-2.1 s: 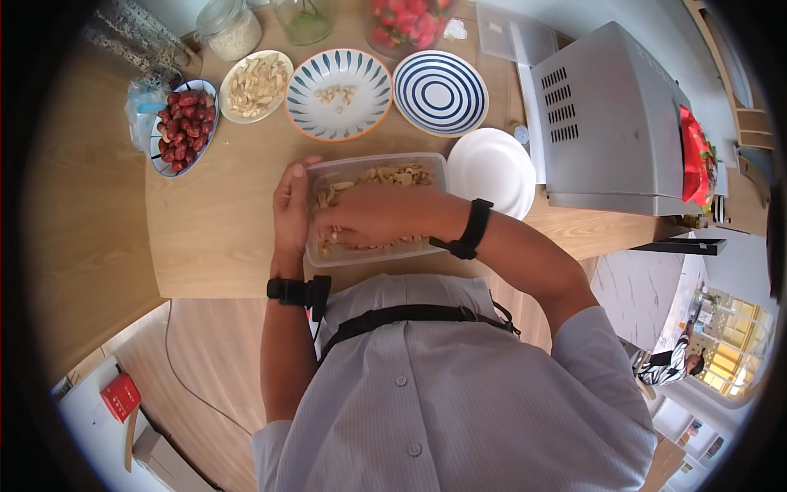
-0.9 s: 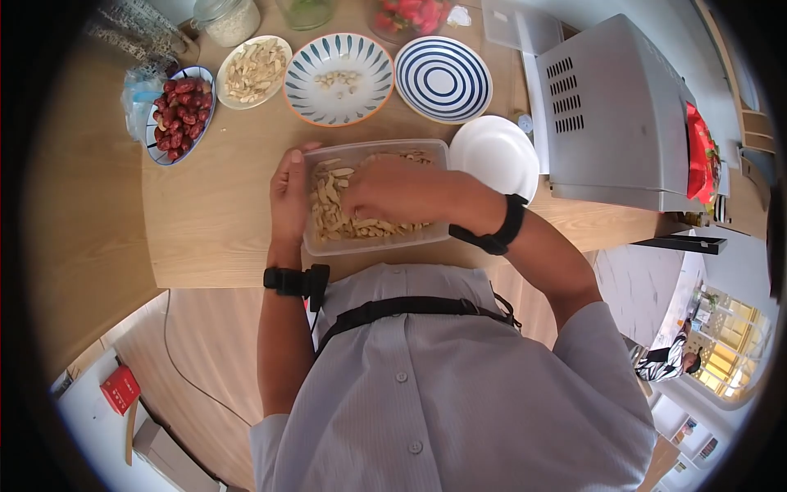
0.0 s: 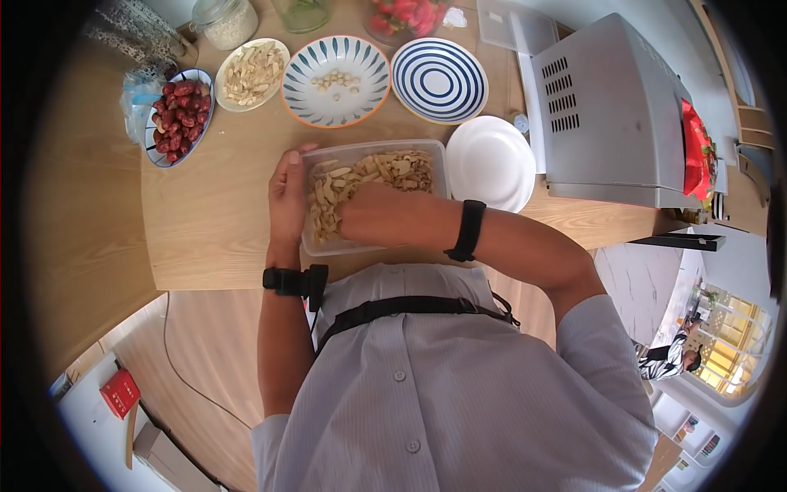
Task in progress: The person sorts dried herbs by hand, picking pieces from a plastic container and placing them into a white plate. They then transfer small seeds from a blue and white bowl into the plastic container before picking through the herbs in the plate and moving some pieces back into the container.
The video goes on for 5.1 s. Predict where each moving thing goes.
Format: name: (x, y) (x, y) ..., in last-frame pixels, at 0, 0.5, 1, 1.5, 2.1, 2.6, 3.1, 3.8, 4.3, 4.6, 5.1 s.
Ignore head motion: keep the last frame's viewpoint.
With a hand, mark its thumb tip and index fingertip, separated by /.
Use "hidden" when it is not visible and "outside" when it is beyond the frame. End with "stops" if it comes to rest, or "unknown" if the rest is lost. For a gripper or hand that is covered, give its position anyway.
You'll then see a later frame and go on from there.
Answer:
right hand: (363, 232)/(365, 227) (353, 239)/(354, 233) (358, 230)/(357, 228) (365, 225)/(366, 220) (354, 108)/(345, 99) (373, 82)/(365, 64) (395, 236)/(393, 232) (393, 225)/(391, 222) (397, 231)/(390, 231) stops

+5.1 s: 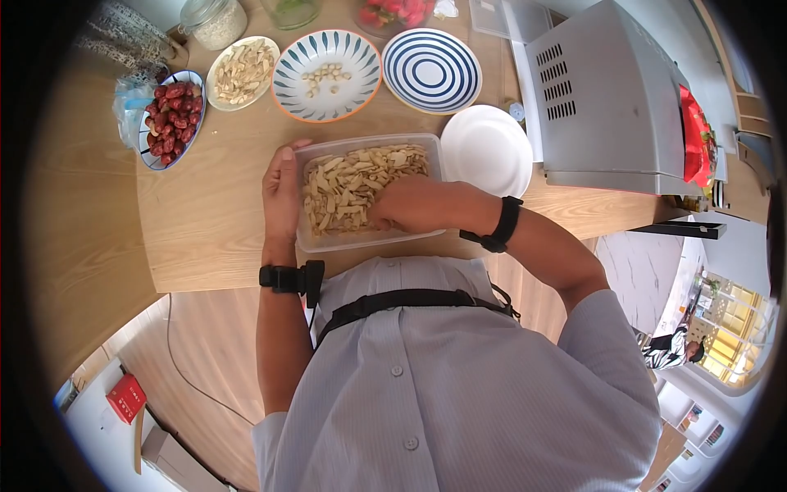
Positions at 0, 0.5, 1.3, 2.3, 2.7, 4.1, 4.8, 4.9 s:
small pale seed: hidden (382, 221) (359, 80) hidden hidden hidden hidden hidden
right hand: (394, 224)/(390, 222) (387, 222)/(381, 216) (359, 86)/(350, 74) (394, 221)/(394, 218) (388, 223)/(386, 217) (381, 209)/(371, 204) (384, 215)/(372, 210) (383, 217)/(372, 212)

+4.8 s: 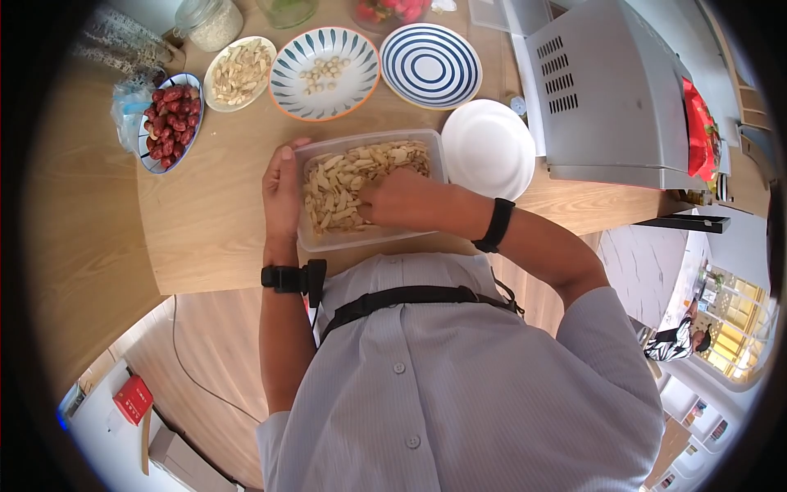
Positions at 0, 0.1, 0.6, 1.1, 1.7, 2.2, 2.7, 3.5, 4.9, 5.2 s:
right hand: (385, 213)/(373, 208) (384, 215)/(373, 210) (353, 97)/(348, 86) (375, 181)/(366, 174) (377, 175)/(366, 168) (376, 180)/(365, 173) (369, 148)/(355, 142) (394, 185)/(388, 179) (373, 176)/(374, 172) (393, 207)/(387, 202)

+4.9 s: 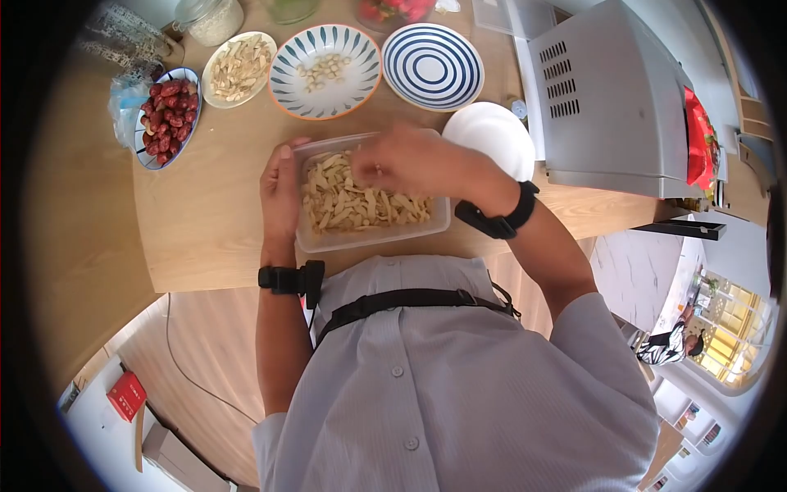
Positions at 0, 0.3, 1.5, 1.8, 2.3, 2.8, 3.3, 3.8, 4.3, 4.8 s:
small pale seed: hidden hidden hidden (360, 194) (353, 86) hidden hidden hidden hidden hidden
right hand: (373, 178)/(374, 174) (392, 209)/(385, 204) (373, 220)/(372, 217) (371, 192)/(365, 190) (357, 82)/(353, 72) (408, 180)/(406, 178) (404, 184)/(396, 181) (398, 178)/(388, 172) (386, 180)/(373, 173) (351, 79)/(346, 69)

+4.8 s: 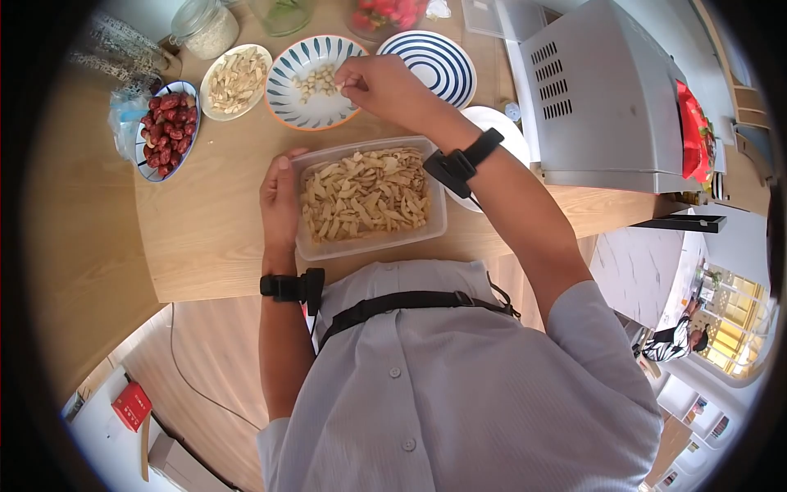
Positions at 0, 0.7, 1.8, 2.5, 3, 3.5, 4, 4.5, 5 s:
small pale seed: hidden hidden hidden hidden hidden hidden hidden (382, 118) (336, 77)
right hand: (345, 90)/(339, 79) (406, 168)/(399, 165) (401, 171)/(393, 166) (409, 171)/(400, 166) (400, 172)/(390, 166) (395, 172)/(388, 164) (395, 175)/(389, 167) (391, 126)/(382, 119) (340, 82)/(338, 74)

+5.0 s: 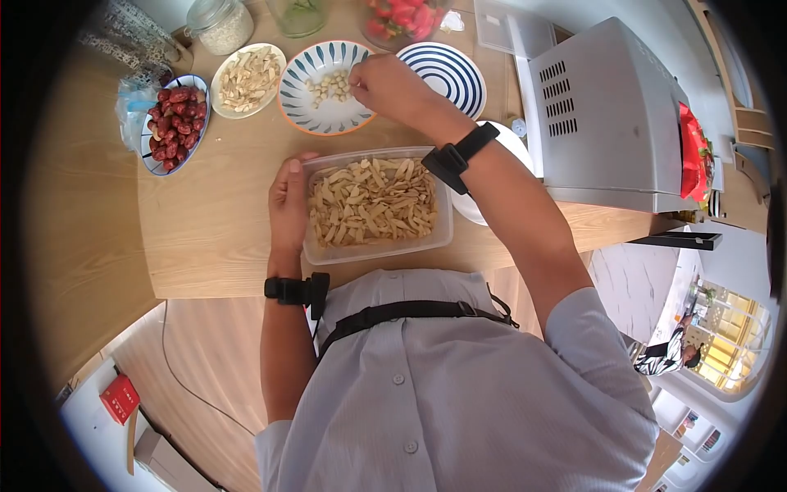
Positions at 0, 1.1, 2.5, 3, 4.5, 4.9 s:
right hand: (354, 88)/(353, 81) (400, 190)/(397, 188) (403, 180)/(392, 173) (402, 180)/(387, 171) stops

